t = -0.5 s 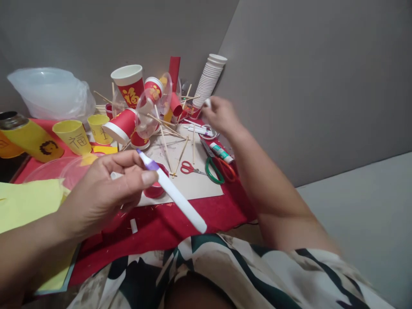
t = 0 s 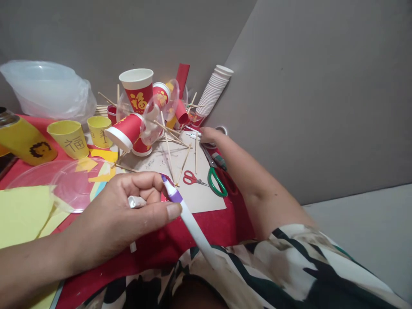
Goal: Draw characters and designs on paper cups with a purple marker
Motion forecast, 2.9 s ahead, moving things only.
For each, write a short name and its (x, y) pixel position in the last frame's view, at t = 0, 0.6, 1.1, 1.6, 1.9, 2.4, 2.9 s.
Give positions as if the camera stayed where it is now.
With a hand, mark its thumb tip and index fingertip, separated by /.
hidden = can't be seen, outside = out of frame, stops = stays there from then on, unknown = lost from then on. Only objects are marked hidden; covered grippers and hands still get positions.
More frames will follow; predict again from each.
white marker with purple tip: (190, 221) (187, 218) (188, 221) (196, 237) (197, 238) (196, 232) (197, 237)
white marker cap: (136, 203) (136, 202) (138, 205) (141, 217) (146, 218) (150, 215) (147, 218)
bunch of white markers: (192, 132) (192, 130) (199, 122) (226, 144) (222, 162) (213, 164) (208, 162)
left hand: (185, 219)/(158, 215) (190, 228)/(160, 215) (189, 231)/(161, 217) (195, 228)/(172, 235) (197, 226)/(178, 229) (192, 239)/(195, 223) (185, 238)/(189, 223)
right hand: (192, 137)/(193, 133) (194, 137)/(196, 132) (200, 128)/(205, 131) (219, 139)/(218, 141) (214, 161)/(211, 161) (204, 160)/(211, 159) (207, 150)/(211, 151)

